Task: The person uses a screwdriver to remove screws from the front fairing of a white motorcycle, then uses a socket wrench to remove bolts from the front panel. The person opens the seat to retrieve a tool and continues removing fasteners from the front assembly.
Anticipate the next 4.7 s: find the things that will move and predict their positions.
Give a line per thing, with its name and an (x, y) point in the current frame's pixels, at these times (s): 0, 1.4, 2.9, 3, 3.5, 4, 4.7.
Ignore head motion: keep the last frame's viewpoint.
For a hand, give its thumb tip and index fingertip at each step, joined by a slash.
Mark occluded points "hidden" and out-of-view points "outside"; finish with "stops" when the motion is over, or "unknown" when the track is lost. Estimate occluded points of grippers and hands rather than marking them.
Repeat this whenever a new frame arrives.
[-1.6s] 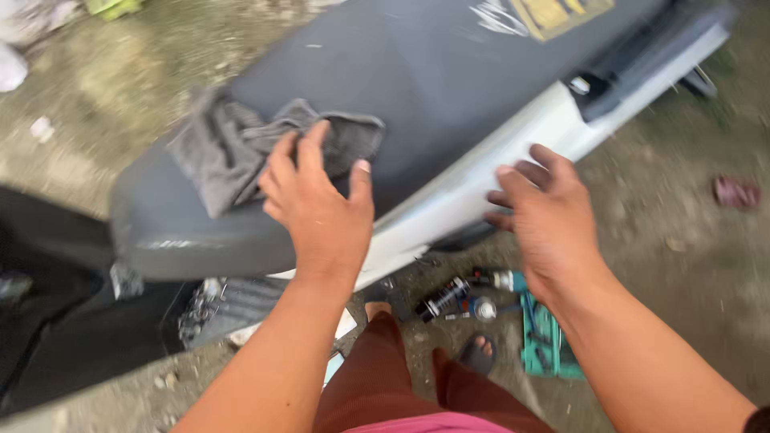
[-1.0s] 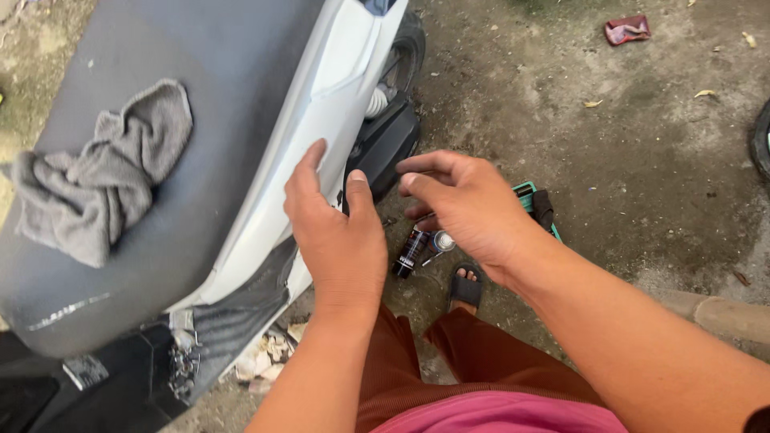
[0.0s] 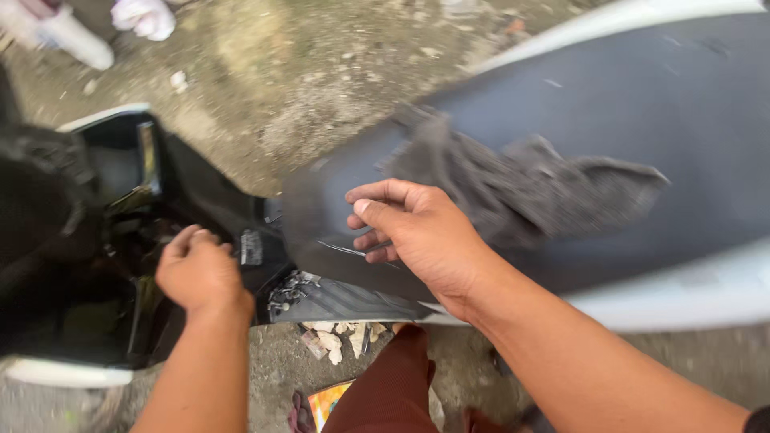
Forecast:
left hand: (204, 232)/(202, 223) (324, 186)/(317, 192) (326, 120)/(318, 122) (329, 121)/(322, 122) (323, 125)/(314, 126) (314, 122)/(309, 123) (319, 109)/(310, 114)
right hand: (366, 205)/(351, 203) (304, 202)/(259, 182) (289, 76)/(300, 89) (276, 82)/(291, 94) (258, 82)/(257, 81) (239, 102)/(240, 111) (236, 98)/(241, 105)

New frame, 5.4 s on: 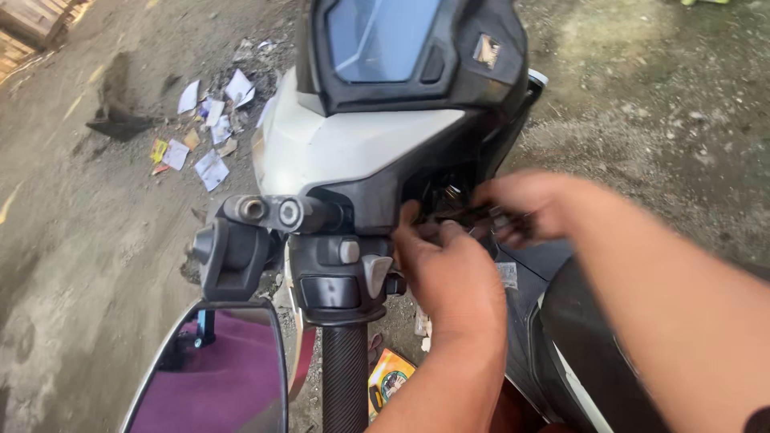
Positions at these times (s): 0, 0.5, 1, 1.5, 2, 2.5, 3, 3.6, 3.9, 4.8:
grey cloth rag: hidden outside outside outside outside (493, 392) (524, 368) (534, 308) (528, 305) (536, 357)
dark grey motorcycle seat: (626, 355) (626, 355) (626, 355) (663, 404) (517, 174) (533, 228) (533, 228) (533, 228) (533, 228) (566, 170)
left hand: (444, 221)/(422, 208) (505, 239)/(510, 220) (554, 300)/(574, 285) (487, 398)/(604, 303) (435, 224)/(422, 138) (497, 334)/(493, 302) (513, 305)/(521, 310) (533, 271)/(543, 280) (515, 261)/(537, 276) (512, 315)/(469, 253)
right hand: (478, 195)/(476, 209) (503, 240)/(479, 240) outside outside (455, 375)/(498, 288) outside outside outside (667, 422)/(669, 431) outside

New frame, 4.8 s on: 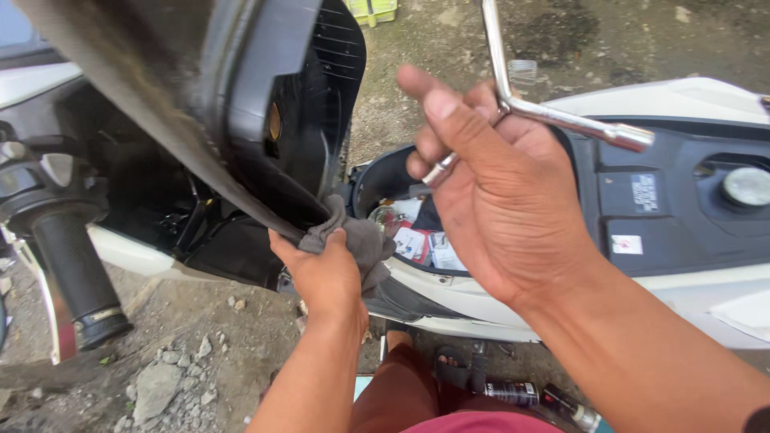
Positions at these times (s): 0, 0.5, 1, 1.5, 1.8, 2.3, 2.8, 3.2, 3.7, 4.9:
grey cloth rag: (355, 243) (223, 219) (270, 163) (281, 161) (266, 153) (266, 127) (266, 127) (266, 127) (266, 127) hidden
dark grey motorcycle seat: (229, 96) (353, 126) (362, 150) (362, 150) (362, 150) (362, 150) (362, 150) (362, 150) (362, 150) hidden
chrome Y-shaped socket wrench: (508, 105) (181, 202) (131, 213) (595, 131) outside (551, 115) (265, 137) outside outside outside
left hand: (339, 235)/(279, 220) (203, 212)/(205, 199) (250, 146)/(265, 152) (288, 149)/(264, 123) (330, 153)/(320, 130) (346, 165)/(355, 151) (321, 173)/(336, 166) (228, 183)/(262, 192) (47, 398)/(59, 384) outside
right hand: (453, 119)/(480, 133) (437, 194)/(452, 211) (395, 245)/(399, 242) outside outside outside/(694, 45) unknown

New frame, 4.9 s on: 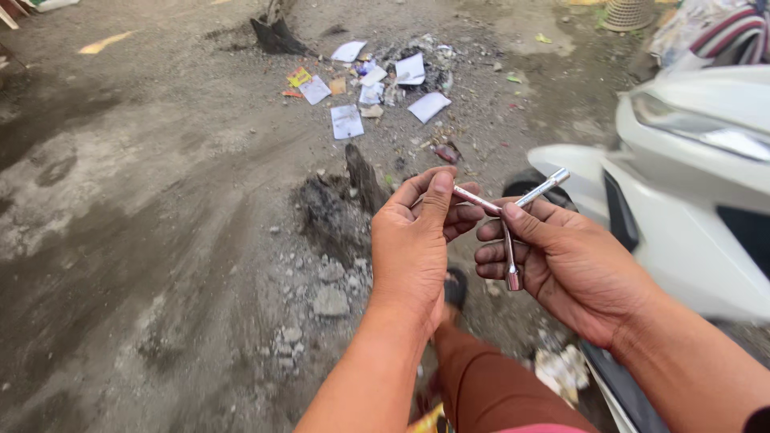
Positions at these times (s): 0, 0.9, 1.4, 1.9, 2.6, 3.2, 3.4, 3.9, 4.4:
chrome Y-shaped socket wrench: (503, 213) outside outside (718, 17) (739, 17) outside outside (758, 17) (755, 31)
left hand: (444, 179)/(456, 175) outside outside/(656, 5) outside/(706, 16) outside/(743, 14) outside outside (763, 0)/(755, 16) (757, 19)/(745, 29)
right hand: (517, 206)/(486, 211) outside outside/(637, 5) (705, 23)/(683, 37) (721, 20)/(717, 36) (752, 5)/outside outside (754, 22)/(721, 25) (747, 30)/(723, 36)

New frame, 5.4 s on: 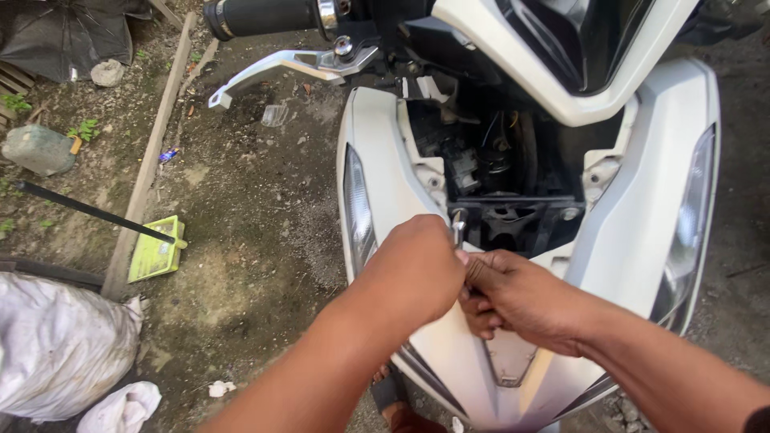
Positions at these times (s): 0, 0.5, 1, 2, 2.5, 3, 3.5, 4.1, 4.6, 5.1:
chrome Y-shaped socket wrench: (460, 244) (457, 220) (471, 265) (460, 259) (454, 256) (531, 248) (607, 231) (602, 225) (598, 200) (584, 193)
silver bracket bolt: (569, 214) (569, 214) (569, 214) (569, 214) (569, 214) (569, 214) (569, 214) (572, 190) (569, 189) (557, 189)
left hand: (462, 257)/(441, 260) (478, 265)/(440, 248) (443, 237)/(432, 245) (496, 234)/(489, 234) (424, 245)/(417, 238) (514, 244)/(513, 250) (621, 240)/(604, 279) (610, 229)/(592, 248) (638, 238)/(616, 239) (622, 243)/(600, 242)
right hand: (453, 248)/(472, 295) (451, 256)/(474, 299) (455, 279)/(485, 304) (478, 249)/(456, 255) (448, 245)/(451, 281) (534, 265)/(556, 293) (609, 248)/(595, 292) (595, 236)/(597, 285) (602, 246)/(591, 280) (595, 261)/(577, 277)

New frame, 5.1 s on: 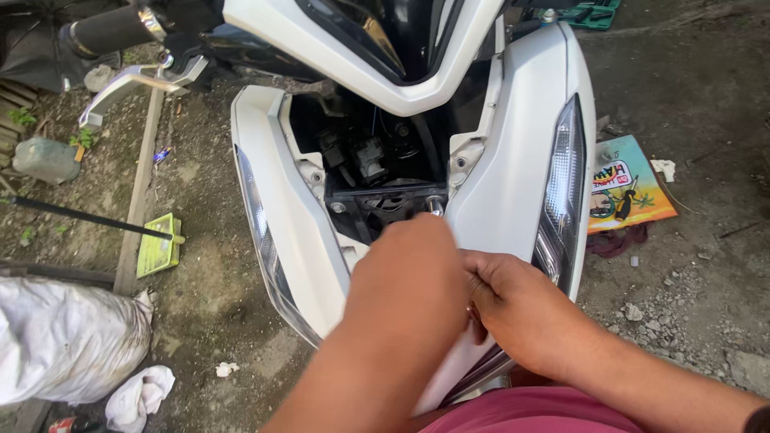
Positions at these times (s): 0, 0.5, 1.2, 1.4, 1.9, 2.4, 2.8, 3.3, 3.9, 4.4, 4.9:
chrome Y-shaped socket wrench: (437, 214) (446, 222) (439, 209) (438, 215) (454, 288) (455, 296) (455, 297) (447, 287) (445, 283) (454, 280) (436, 290)
silver bracket bolt: (434, 202) (443, 202) (438, 205) (437, 211) (448, 222) (450, 229) (441, 229) (446, 224) (438, 224) (446, 217) (435, 227)
left hand: (454, 270)/(439, 268) (447, 275)/(434, 272) (449, 289)/(440, 285) (445, 270)/(435, 275) (438, 262)/(437, 280) (454, 334)/(453, 329) (462, 312)/(470, 312) (449, 304)/(442, 278) (455, 326)/(457, 307) (396, 318)/(409, 285) (410, 326)/(424, 310)
right hand: (452, 281)/(440, 295) (449, 268)/(458, 311) (453, 285)/(469, 314) (450, 283)/(468, 315) (471, 310)/(478, 324) (461, 313)/(475, 297) (456, 329)/(463, 274) (474, 312)/(473, 323) (437, 307)/(449, 264) (440, 300)/(461, 261) (436, 310)/(452, 258)

